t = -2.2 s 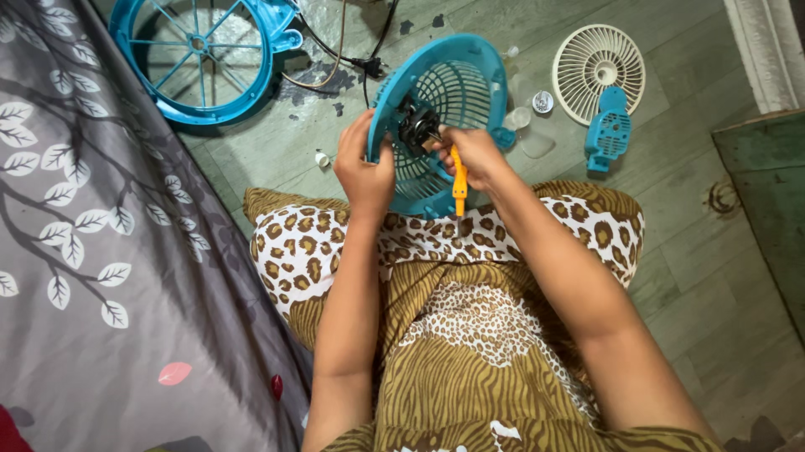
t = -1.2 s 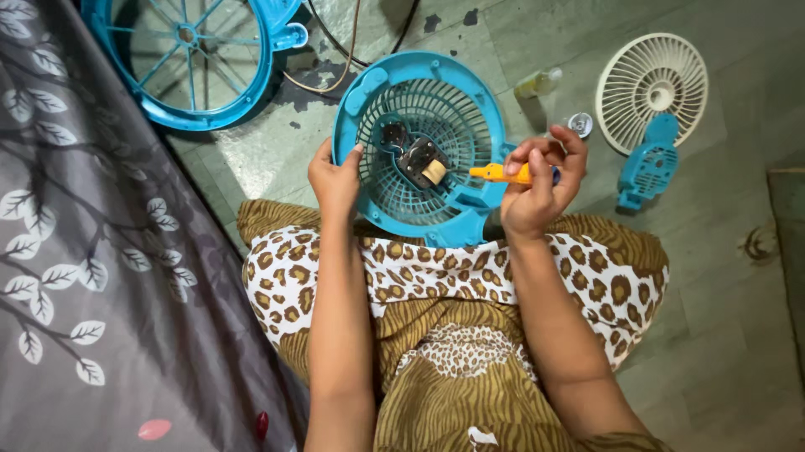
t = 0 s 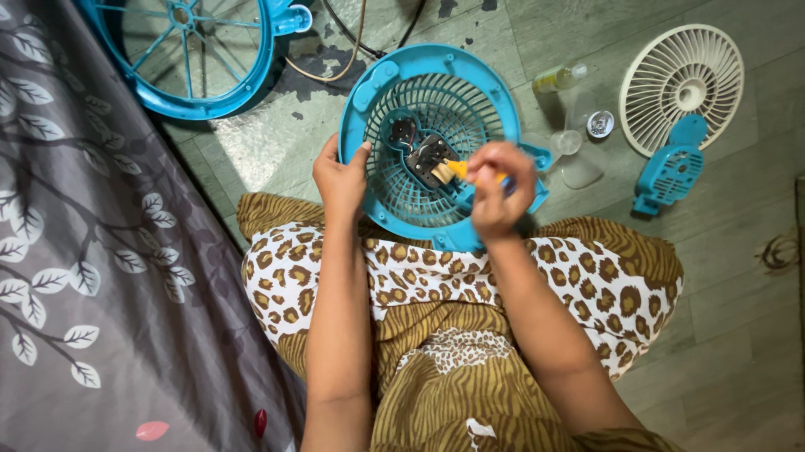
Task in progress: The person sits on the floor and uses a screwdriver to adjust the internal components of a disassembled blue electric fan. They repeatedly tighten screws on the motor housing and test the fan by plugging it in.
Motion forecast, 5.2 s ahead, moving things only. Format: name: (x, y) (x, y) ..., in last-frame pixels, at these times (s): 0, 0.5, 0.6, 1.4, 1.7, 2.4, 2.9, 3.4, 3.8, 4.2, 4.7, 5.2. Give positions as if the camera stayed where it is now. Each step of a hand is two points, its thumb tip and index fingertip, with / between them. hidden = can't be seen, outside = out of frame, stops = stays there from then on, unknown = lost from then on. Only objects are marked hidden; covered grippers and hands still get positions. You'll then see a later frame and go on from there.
blue fan housing with motor: (430, 146) (428, 149) (428, 149) (427, 148) (427, 147) (428, 147) (431, 146) (430, 145) (433, 142) (461, 152) (500, 180) (505, 188)
orange-handled screwdriver: (468, 171) (492, 168) (489, 167) (488, 169) (488, 167) (479, 177) (490, 165) (487, 153) (498, 161) (507, 211) (500, 226) (505, 232)
left hand: (367, 145)/(360, 136) (366, 148)/(359, 140) (366, 148)/(359, 140) (365, 149)/(359, 141) (365, 148)/(359, 140) (367, 146)/(360, 139) (369, 145)/(361, 138) (369, 143)/(360, 136) (371, 140)/(365, 133) (394, 149)/(382, 129) (436, 205)/(444, 188) (444, 218)/(456, 206)
right hand: (486, 167)/(494, 153) (528, 159)/(540, 144) (525, 155)/(536, 141) (524, 155)/(532, 144) (529, 154)/(534, 145) (505, 171)/(511, 161) (522, 153)/(528, 144) (522, 130)/(528, 120) (545, 133)/(546, 125) (494, 159)/(486, 169) (494, 174)/(488, 187) (494, 182)/(492, 190)

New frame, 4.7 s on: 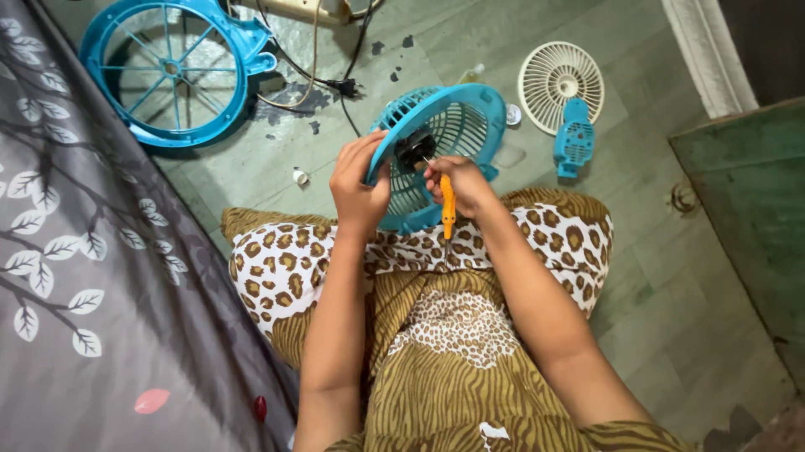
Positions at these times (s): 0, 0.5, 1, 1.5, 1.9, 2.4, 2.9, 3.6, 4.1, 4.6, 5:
orange-handled screwdriver: (448, 206) (454, 211) (446, 177) (456, 216) (447, 174) (498, 179) (456, 210) (452, 169) (461, 215) (497, 181) (436, 206)

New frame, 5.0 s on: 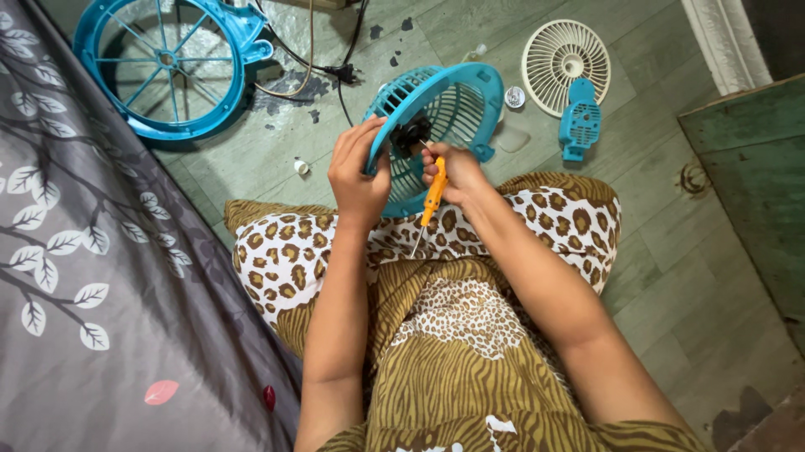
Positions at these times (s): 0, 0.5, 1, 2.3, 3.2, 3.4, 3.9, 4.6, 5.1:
blue fan housing with motor: (433, 133) (435, 134) (436, 133) (436, 134) (437, 134) (435, 135) (429, 126) (404, 79) (413, 106)
orange-handled screwdriver: (434, 195) (463, 184) (494, 173) (448, 152) (484, 163) (493, 166) (447, 193) (455, 189) (459, 180)
left hand: (382, 148)/(385, 126) (384, 150)/(388, 127) (386, 149)/(389, 128) (387, 152)/(391, 130) (387, 151)/(390, 130) (386, 151)/(389, 130) (385, 149)/(393, 124) (390, 103)/(386, 75) (402, 142)/(384, 112)
right hand: (428, 145)/(430, 152) (428, 148)/(436, 151) (430, 153)/(438, 152) (427, 146)/(437, 152) (426, 149)/(435, 151) (427, 155)/(434, 154) (422, 135)/(424, 150) (443, 133)/(429, 133) (454, 123)/(448, 111)

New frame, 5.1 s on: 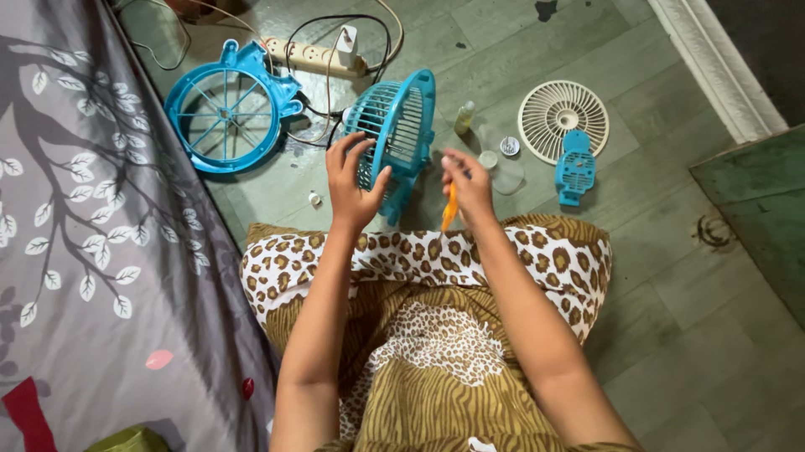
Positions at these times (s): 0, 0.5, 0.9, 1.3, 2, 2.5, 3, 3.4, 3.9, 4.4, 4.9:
blue fan housing with motor: (392, 138) (388, 135) (386, 136) (397, 143) (397, 148) (402, 161) (405, 163) (403, 170) (397, 164) (397, 166) (392, 160)
orange-handled screwdriver: (450, 207) (447, 203) (419, 203) stops
black power plug with cord: (341, 116) (341, 116) (341, 116) (341, 116) (341, 116) (335, 91) (318, 44) (328, 43) (313, 36) (317, 47) (321, 56)
left hand: (387, 167)/(371, 143) (382, 173)/(366, 145) (356, 164)/(343, 140) (311, 143)/(298, 130) (339, 116)/(342, 100) (343, 113)/(343, 114) (319, 78)/(325, 70) (332, 65)/(333, 64) (341, 65)/(340, 65) (344, 67)/(344, 70) (346, 72)/(348, 77)
right hand: (445, 160)/(443, 152) (454, 155)/(464, 157) (431, 163)/(439, 149) (442, 139)/(457, 108) (403, 84)/(400, 68) (392, 112)/(385, 98) (388, 107)/(380, 94) (388, 111)/(382, 100) (379, 110)/(372, 100) (373, 107)/(372, 98) (376, 105)/(375, 94)

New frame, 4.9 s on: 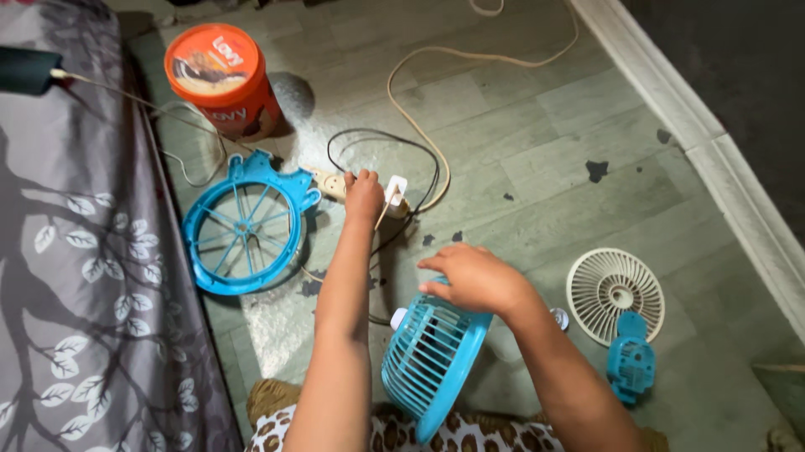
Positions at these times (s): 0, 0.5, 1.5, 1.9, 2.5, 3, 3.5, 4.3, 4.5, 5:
blue fan housing with motor: (435, 355) (436, 367) (428, 334) (426, 331) (425, 329) (422, 323) (424, 323) (413, 305) stops
orange-handled screwdriver: (453, 378) (453, 378) (453, 378) (453, 378) (453, 378) (453, 378) (453, 378) (438, 353) (440, 350) (514, 344)
black power plug with cord: (351, 177) (374, 196) stops
left hand: (375, 190)/(375, 193) (351, 199)/(351, 172) (385, 291)/(392, 280) (386, 294)/(393, 279) (382, 292)/(391, 276) (379, 289)/(386, 272) (378, 287)/(385, 271) (368, 287)/(377, 271) stops
right hand: (423, 290)/(421, 267) (444, 303)/(442, 274) (440, 344)/(462, 291) (441, 338)/(460, 285) (440, 333)/(457, 281) (435, 331)/(454, 280) (441, 341)/(469, 288) (430, 367)/(442, 363) (429, 364)/(439, 366) (490, 348)/(502, 337)

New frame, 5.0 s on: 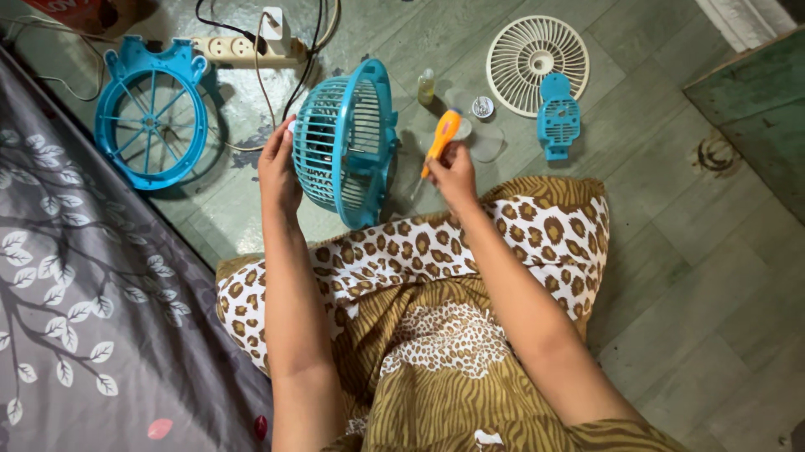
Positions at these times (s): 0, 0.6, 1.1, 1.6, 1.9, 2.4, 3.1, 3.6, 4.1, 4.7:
orange-handled screwdriver: (439, 142) (453, 153) (388, 160) (388, 156) (385, 161) (386, 161) (386, 161) (385, 161) (397, 160) (398, 160)
right hand: (428, 159)/(439, 147) (438, 151)/(445, 140) (382, 166)/(385, 149) (380, 165)/(384, 147) (378, 167)/(383, 149) (378, 168)/(383, 149) (377, 169)/(382, 151) (377, 168)/(382, 151) (389, 165)/(393, 151) (388, 166)/(393, 152)

